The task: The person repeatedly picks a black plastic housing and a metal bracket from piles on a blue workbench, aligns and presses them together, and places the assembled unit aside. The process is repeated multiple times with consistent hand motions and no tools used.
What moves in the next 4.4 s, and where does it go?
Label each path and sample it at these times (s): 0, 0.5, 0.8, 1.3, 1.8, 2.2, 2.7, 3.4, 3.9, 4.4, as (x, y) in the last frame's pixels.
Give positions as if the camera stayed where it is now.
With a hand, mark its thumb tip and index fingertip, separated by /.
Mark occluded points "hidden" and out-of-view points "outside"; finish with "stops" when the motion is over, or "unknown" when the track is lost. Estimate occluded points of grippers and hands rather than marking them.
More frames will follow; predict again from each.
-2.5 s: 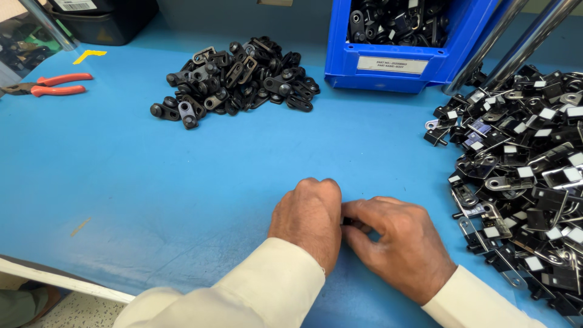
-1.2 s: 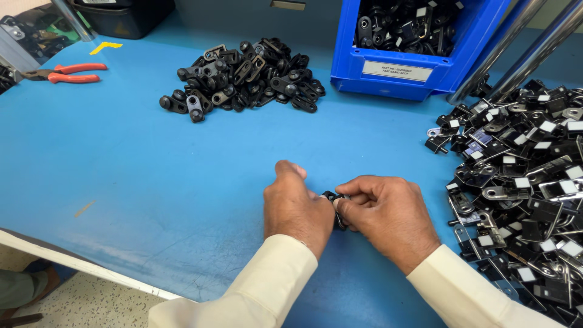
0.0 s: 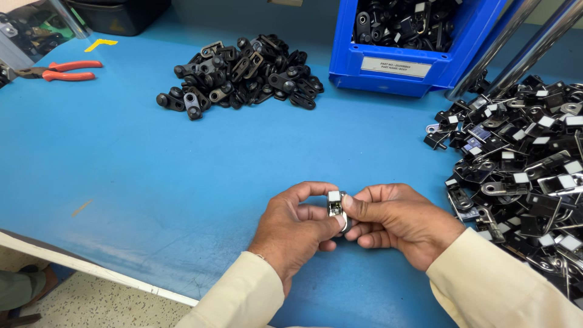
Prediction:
black oval plastic housing: (338, 215) (333, 211) (335, 199) (329, 181) (344, 205) (344, 194) (338, 194) (311, 203) (312, 188) (322, 193)
metal bracket with white-topped switch: (336, 210) (330, 207) (334, 196) (326, 180) (345, 204) (346, 195) (340, 191) (313, 204) (314, 185) (324, 192)
left hand: (343, 217)/(336, 196) (335, 212)/(328, 191) (340, 209)/(333, 185) (337, 180)/(312, 172) (339, 190)/(338, 200) (337, 186)/(330, 185) (326, 183)/(330, 193) (295, 192)/(306, 207) (304, 178)/(313, 185) (311, 185)/(313, 188)
right hand: (347, 199)/(349, 214) (346, 212)/(345, 203) (351, 208)/(350, 216) (345, 209)/(351, 191) (358, 201)/(354, 211) (357, 193)/(350, 197) (343, 196)/(338, 203) (317, 205)/(320, 213) (318, 201)/(318, 198) (327, 210)/(324, 215)

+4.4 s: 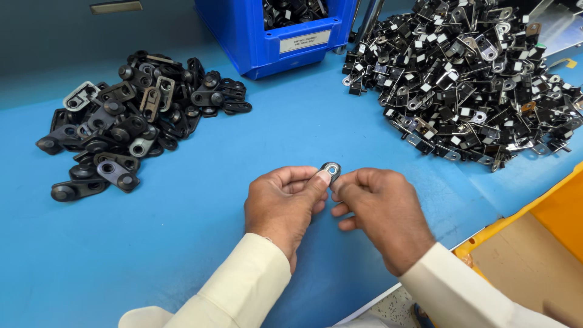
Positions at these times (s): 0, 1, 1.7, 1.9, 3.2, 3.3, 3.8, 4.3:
black oval plastic housing: (329, 174) (334, 186) (320, 189) (316, 188) (319, 75) hidden hidden hidden
metal bracket with white-topped switch: (330, 172) (334, 186) (320, 182) (316, 184) (316, 74) hidden hidden hidden
left hand: (326, 171)/(319, 176) (332, 182)/(321, 193) (315, 202)/(306, 180) (306, 198)/(300, 184) (293, 213)/(289, 191) (284, 222)/(285, 206) (132, 153)/(118, 136) (199, 123)/(190, 119)
right hand: (341, 185)/(334, 192) (346, 168)/(343, 167) (345, 180)/(339, 184) (343, 177)/(336, 181) (335, 66)/(333, 64) (322, 8)/outside (291, 176)/(284, 160) (349, 96)/(356, 80)

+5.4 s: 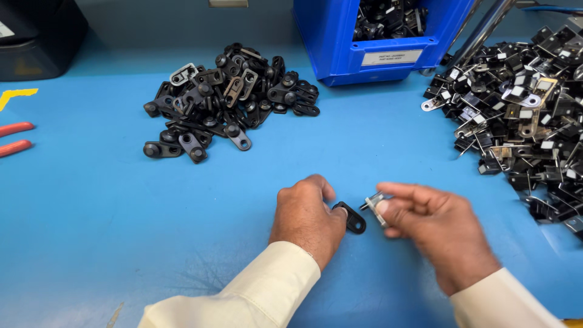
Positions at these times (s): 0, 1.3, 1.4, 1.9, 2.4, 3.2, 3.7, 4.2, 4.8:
black oval plastic housing: (349, 218) (356, 211) (356, 211) (350, 208) (345, 206) (353, 222) (340, 224) (339, 211) (339, 217)
metal bracket with white-topped switch: (375, 207) (365, 210) (364, 208) (356, 209) (350, 204) (352, 218) (339, 220) (336, 209) (338, 215)
left hand: (340, 211)/(333, 207) (350, 216)/(351, 205) (350, 214)/(353, 196) (346, 209)/(336, 194) (349, 213)/(344, 191) (350, 231)/(353, 204) (336, 231)/(337, 206) (334, 218)/(335, 193) (335, 226)/(336, 205)
right hand: (383, 209)/(378, 190) (363, 213)/(366, 193) (366, 211)/(365, 198) (362, 206)/(364, 198) (364, 196)/(361, 194) (365, 214)/(358, 232) (358, 214)/(353, 229) (364, 224)/(359, 224) (356, 208)/(362, 215)

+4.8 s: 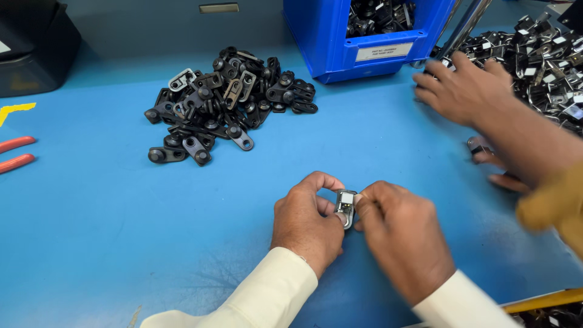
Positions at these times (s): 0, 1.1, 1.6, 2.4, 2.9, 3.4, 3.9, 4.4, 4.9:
black oval plastic housing: (345, 209) (346, 194) (338, 199) (332, 199) (356, 216) (353, 214) (353, 206) (343, 198) (363, 207)
metal bracket with white-topped switch: (345, 206) (344, 190) (335, 198) (329, 196) (358, 215) (360, 215) (355, 204) (347, 197) (363, 201)
left hand: (342, 217)/(341, 197) (344, 207)/(332, 179) (340, 208)/(332, 187) (341, 201)/(328, 184) (350, 207)/(346, 204) (359, 214)/(348, 210) (347, 199)/(347, 208) (353, 202)/(337, 198) (358, 227)/(343, 185)
right hand: (360, 199)/(366, 205) (356, 211)/(349, 216) (358, 205)/(355, 212) (353, 221)/(354, 211) (373, 216)/(366, 223) (377, 209)/(367, 213) (376, 221)/(372, 215) (365, 222)/(357, 226) (388, 200)/(377, 202)

